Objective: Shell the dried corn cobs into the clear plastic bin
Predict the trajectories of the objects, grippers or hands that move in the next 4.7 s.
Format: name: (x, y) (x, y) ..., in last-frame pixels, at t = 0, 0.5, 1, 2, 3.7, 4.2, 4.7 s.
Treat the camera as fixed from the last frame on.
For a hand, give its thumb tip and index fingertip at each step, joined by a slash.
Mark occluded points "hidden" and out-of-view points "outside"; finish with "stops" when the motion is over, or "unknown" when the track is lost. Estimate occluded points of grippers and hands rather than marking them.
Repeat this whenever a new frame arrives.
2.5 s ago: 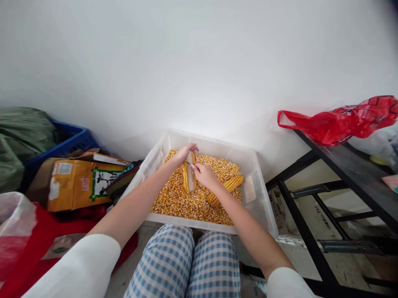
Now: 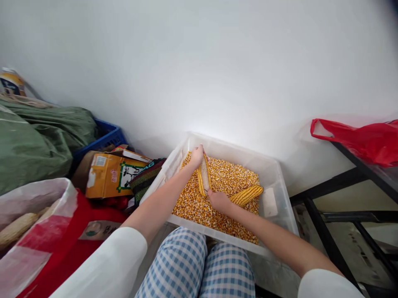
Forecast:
partly shelled corn cob: (203, 175) (201, 176) (204, 177) (211, 178) (205, 176) stops
green-handled metal pick: (206, 190) (209, 194) (216, 188) (217, 169) hidden hidden hidden
right hand: (211, 196)/(210, 193) (214, 201)/(211, 197) (217, 188)/(219, 192) (218, 176)/(217, 178) (214, 188)/(214, 185) unknown

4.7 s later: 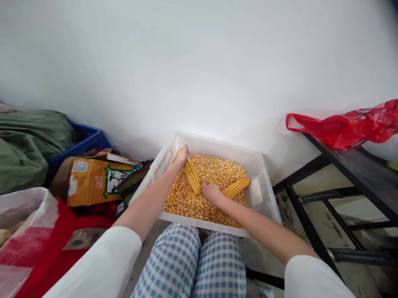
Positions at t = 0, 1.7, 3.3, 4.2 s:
partly shelled corn cob: (192, 175) (188, 160) (190, 155) (212, 173)
left hand: (187, 144)/(190, 154) (193, 143)/(191, 147) (186, 136)/(189, 142) (215, 149)/(220, 155)

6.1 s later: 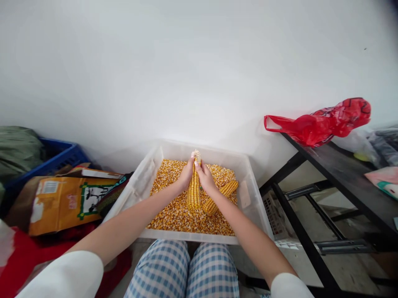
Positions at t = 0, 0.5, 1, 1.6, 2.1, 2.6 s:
left hand: (193, 157)/(202, 160) (191, 154)/(203, 159) (190, 154)/(202, 159) (189, 152)/(201, 159) (190, 153)/(201, 161) (187, 151)/(200, 158)
right hand: (198, 164)/(194, 158) (198, 163)/(194, 157) (198, 165)/(193, 158) (195, 167)/(193, 158) (192, 171)/(193, 159) unknown

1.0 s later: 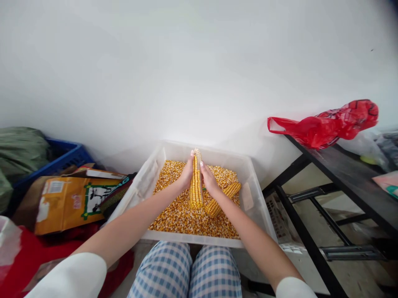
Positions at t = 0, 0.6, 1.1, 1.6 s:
right hand: (201, 166)/(196, 160) (198, 168)/(196, 159) (195, 173)/(196, 160) unknown

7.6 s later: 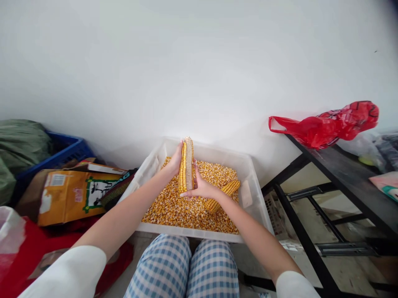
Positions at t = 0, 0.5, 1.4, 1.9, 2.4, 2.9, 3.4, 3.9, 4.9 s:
partly shelled corn cob: (187, 168) (185, 172) (183, 178) (184, 181) stops
green-handled metal pick: hidden hidden (199, 173) (187, 171) (188, 174) (188, 173) (190, 170) (189, 173) (192, 178)
right hand: (186, 197)/(199, 166) (196, 189)/(196, 166) (200, 176)/(199, 180) (191, 174)/(192, 179) (189, 177)/(191, 179) (189, 176)/(190, 179) (192, 174)/(194, 183) (191, 178)/(195, 179) (190, 179)/(194, 184)

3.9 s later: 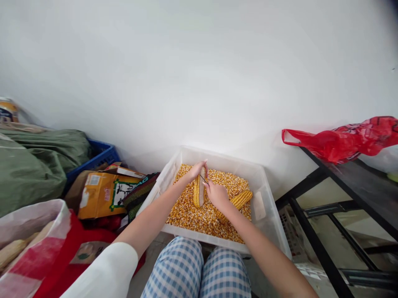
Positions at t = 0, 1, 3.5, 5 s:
green-handled metal pick: (204, 180) (206, 185) (209, 202) hidden
left hand: (206, 161)/(210, 171) (207, 161)/(210, 173) (188, 160)/(193, 165) (206, 162)/(206, 173)
right hand: (206, 185)/(209, 186) (205, 186)/(208, 191) (209, 204)/(213, 206) unknown

